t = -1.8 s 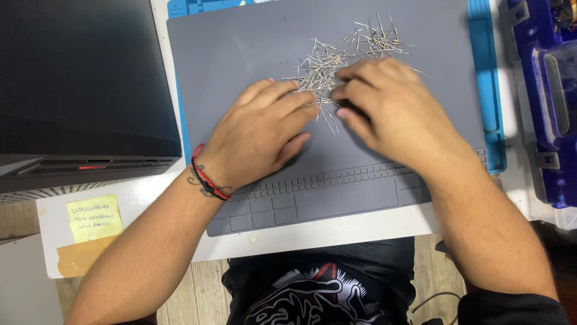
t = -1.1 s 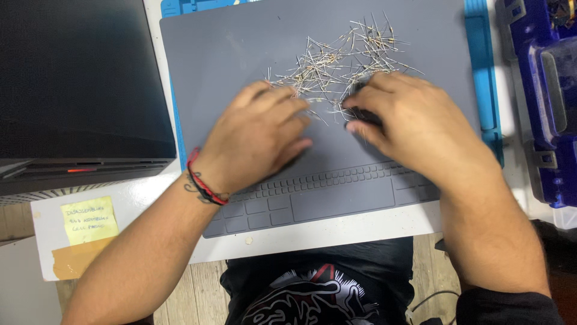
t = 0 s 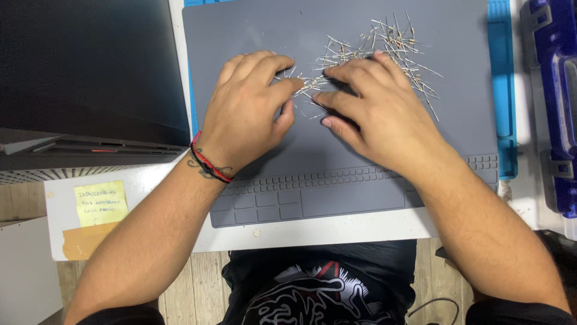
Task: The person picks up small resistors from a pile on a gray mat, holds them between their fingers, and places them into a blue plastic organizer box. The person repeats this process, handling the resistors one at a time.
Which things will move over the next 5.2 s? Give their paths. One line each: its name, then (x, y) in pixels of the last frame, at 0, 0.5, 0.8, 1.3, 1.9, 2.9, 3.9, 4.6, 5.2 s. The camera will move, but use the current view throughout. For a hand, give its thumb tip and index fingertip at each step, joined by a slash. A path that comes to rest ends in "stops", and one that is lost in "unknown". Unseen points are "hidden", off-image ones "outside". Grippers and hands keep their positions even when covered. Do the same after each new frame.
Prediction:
small resistor with wire leads: hidden (309, 107) (316, 101) (330, 114) (334, 117) (335, 109) (325, 136) (318, 149) (319, 138)
left hand: (288, 102)/(298, 88) (301, 102)/(297, 106) (317, 107)/(310, 96) (324, 113)/(321, 114) (324, 116)/(328, 115) (318, 107)/(315, 109) (320, 136)/(313, 138) (323, 123)/(295, 130) (315, 133)/(300, 143)
right hand: (325, 121)/(319, 98) (319, 109)/(325, 105) (331, 99)/(337, 100) (331, 116)/(339, 113) (336, 116)/(344, 115) (344, 108)/(357, 105) (386, 70)/(383, 66) (354, 115)/(354, 108) (347, 96)/(350, 97)

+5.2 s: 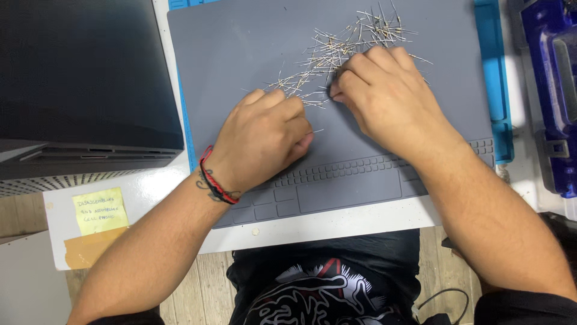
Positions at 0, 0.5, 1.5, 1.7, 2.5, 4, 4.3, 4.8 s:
small resistor with wire leads: (311, 133) (319, 153) stops
small resistor with wire leads: hidden (331, 88) (316, 107) (318, 107) (318, 106) (320, 116) (303, 95) (312, 151)
left hand: (308, 128)/(293, 139) (313, 134)/(317, 131) (301, 101)/(309, 108) (307, 104)/(310, 110) (311, 105)/(305, 108) (318, 116)/(310, 114) (301, 96)/(295, 94) (313, 157)/(303, 157)
right hand: (338, 89)/(341, 90) (338, 85)/(337, 73) (321, 108)/(325, 93) (324, 109)/(329, 92) (327, 111)/(342, 103) (330, 117)/(335, 112) (335, 99)/(338, 80) (317, 106)/(324, 98)

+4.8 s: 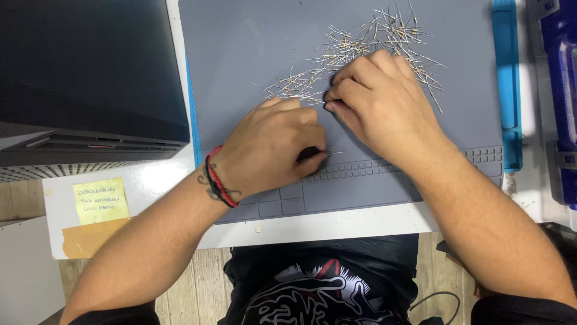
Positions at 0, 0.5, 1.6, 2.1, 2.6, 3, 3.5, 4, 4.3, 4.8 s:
small resistor with wire leads: (323, 102) (330, 97) (331, 101) (331, 102) (331, 103) (336, 106) (321, 90) (328, 93) (334, 107) (332, 109)
left hand: (322, 156)/(311, 156) (318, 112)/(299, 108) (321, 101)/(316, 105) (321, 101)/(321, 101) (321, 101)/(320, 104) (323, 100)/(323, 104) (315, 88)/(312, 91) (321, 95)/(320, 93) (327, 110)/(327, 110) (327, 114)/(329, 112)
right hand: (328, 105)/(335, 97) (338, 92)/(346, 91) (334, 99)/(349, 101) (333, 102)/(343, 97) (336, 100)/(345, 100) (329, 112)/(334, 106) (452, 12)/(435, 31) (335, 101)/(337, 80) (334, 105)/(337, 100) (333, 105)/(337, 102)

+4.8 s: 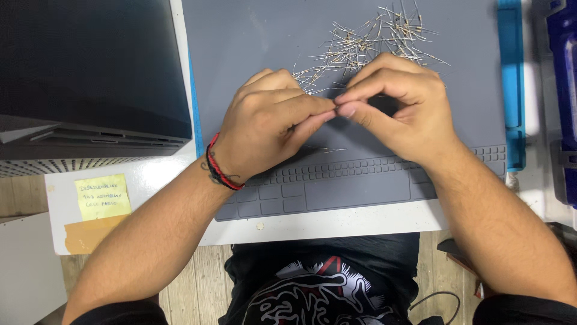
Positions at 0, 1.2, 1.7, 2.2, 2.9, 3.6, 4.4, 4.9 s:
small resistor with wire leads: (336, 107) (327, 143) stops
small resistor with wire leads: hidden (318, 106) (319, 105) (329, 98) (334, 98) (337, 105) (337, 103) (324, 94)
left hand: (331, 112)/(332, 110) (305, 88)/(297, 108) (308, 102)/(298, 103) (324, 94)/(315, 100) (323, 92)/(319, 96) (326, 104)/(325, 107) (333, 108)/(329, 103) (325, 101)/(330, 91)
right hand: (337, 103)/(341, 100) (334, 103)/(336, 92) (331, 109)/(339, 108) (337, 98)/(345, 92) (342, 96)/(348, 94) (341, 102)/(346, 98) (337, 106)/(346, 99) (348, 97)/(354, 80)

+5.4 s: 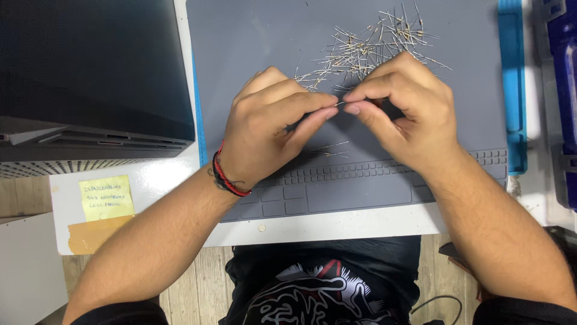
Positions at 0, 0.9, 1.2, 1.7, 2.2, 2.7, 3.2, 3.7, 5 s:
small resistor with wire leads: hidden hidden (326, 107) (325, 106) (318, 90) (338, 100) (339, 97) (341, 101) (300, 67)
left hand: (335, 109)/(334, 106) (332, 109)/(330, 109) (323, 97)/(322, 99) (317, 106)/(311, 107) (312, 89)/(312, 91) (331, 104)/(331, 107) (330, 100)/(329, 105) (332, 104)/(331, 105) (301, 75)/(301, 65)
right hand: (345, 100)/(350, 97) (341, 105)/(351, 101) (356, 84)/(364, 87) (384, 61)/(392, 63) (375, 75)/(361, 68) (339, 99)/(345, 100) (342, 98)/(343, 94) (344, 97)/(346, 99) (331, 145)/(341, 151)

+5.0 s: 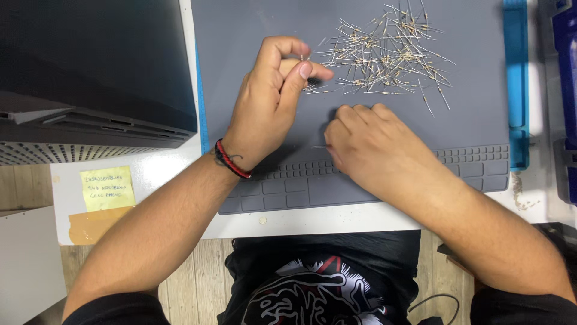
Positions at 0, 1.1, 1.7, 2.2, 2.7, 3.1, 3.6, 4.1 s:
small resistor with wire leads: hidden (351, 80) (303, 55) (316, 60) (322, 74) (336, 92) (340, 95) (340, 105)
small resistor with wire leads: (333, 139) (333, 139) (333, 139) (329, 143) (343, 85) (340, 91) (343, 95) (343, 106)
small resistor with wire leads: (305, 58) (325, 79) (299, 55) (310, 61) (316, 74) (334, 93) (338, 95) (337, 106)
left hand: (305, 66)/(305, 56) (333, 90)/(338, 77) (308, 65)/(315, 63) (317, 71)/(320, 56) (325, 82)/(330, 72) (339, 102)/(336, 98) (343, 104)/(341, 104) (347, 118)/(346, 125)
right hand: (333, 139)/(343, 145) (360, 76)/(371, 60) (332, 123)/(338, 105) (334, 137)/(346, 142) (348, 86)/(347, 80) (344, 92)/(345, 89) (344, 101)/(346, 87) (346, 110)/(345, 104)

